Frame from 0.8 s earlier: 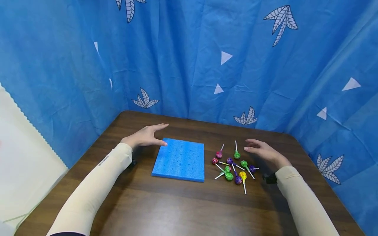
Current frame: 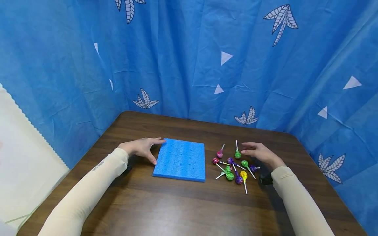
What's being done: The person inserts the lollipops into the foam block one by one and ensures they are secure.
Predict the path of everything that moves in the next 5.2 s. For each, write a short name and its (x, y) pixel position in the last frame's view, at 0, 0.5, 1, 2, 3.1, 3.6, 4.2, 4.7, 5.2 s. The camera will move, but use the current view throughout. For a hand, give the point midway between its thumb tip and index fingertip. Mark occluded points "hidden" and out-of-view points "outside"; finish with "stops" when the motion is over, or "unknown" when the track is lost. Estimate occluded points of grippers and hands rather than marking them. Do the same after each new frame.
blue foam block: (181, 159) (184, 160) (187, 161) stops
green lollipop with red top: (237, 153) (237, 153) (237, 153) (239, 151) (234, 135) (224, 131) (212, 131) (202, 132) (194, 132)
right hand: (242, 149) (240, 151) (239, 153) (239, 154) (237, 136) (227, 130) (215, 129) (203, 130) (196, 129)

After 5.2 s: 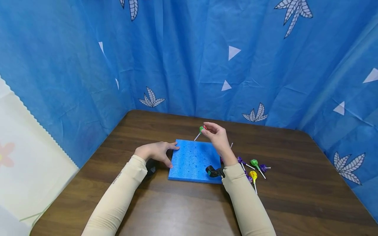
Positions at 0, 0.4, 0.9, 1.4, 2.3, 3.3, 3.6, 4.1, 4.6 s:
green lollipop with red top: (201, 130) (196, 130) (189, 133) (187, 136) (186, 139) stops
right hand: (203, 127) (197, 127) (190, 129) (187, 134) (185, 138) (185, 139) (186, 138) (188, 138) (194, 136)

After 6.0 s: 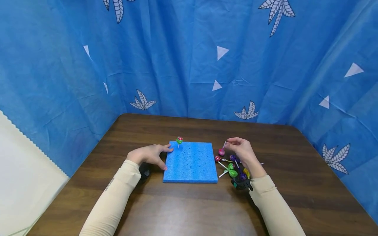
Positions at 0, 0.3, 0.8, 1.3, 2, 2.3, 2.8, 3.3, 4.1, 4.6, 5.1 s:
pink lollipop: (221, 151) (221, 151) (221, 151) (221, 151) (221, 150) (221, 147) (221, 144) (223, 140) (219, 138) (216, 137) (211, 137)
right hand: (226, 144) (224, 147) (222, 150) (221, 153) (220, 153) (220, 150) (219, 146) (221, 141) (219, 138) (215, 138) (210, 138)

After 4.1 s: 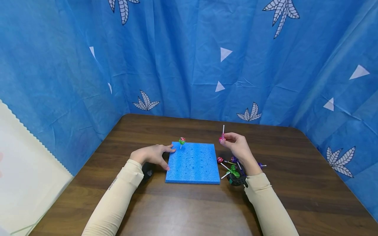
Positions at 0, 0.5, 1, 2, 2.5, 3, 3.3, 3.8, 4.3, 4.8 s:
pink lollipop: (222, 139) (219, 138) (214, 138) (204, 140) (200, 140) (197, 141) (194, 141) (190, 141) (187, 142) (184, 145)
right hand: (222, 139) (217, 139) (213, 139) (204, 139) (199, 139) (196, 140) (192, 140) (188, 140) (185, 141) (182, 144)

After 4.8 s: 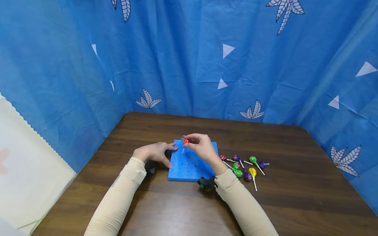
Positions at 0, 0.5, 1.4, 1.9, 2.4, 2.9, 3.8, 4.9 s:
right hand: (183, 142) (182, 143) (181, 146) (181, 146) (181, 146) (182, 146) (185, 144) (212, 141)

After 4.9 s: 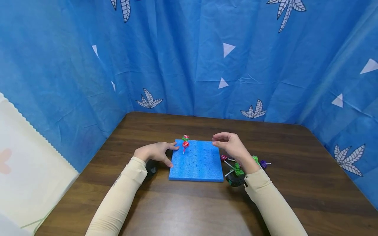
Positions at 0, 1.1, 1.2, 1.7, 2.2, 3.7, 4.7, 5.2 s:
dark red lollipop: (224, 158) (224, 158) (224, 158) (223, 158) (224, 157) (218, 144) (208, 140) (202, 141)
right hand: (213, 141) (224, 153) (224, 155) (223, 157) (223, 157) (218, 143) (208, 138) (202, 139)

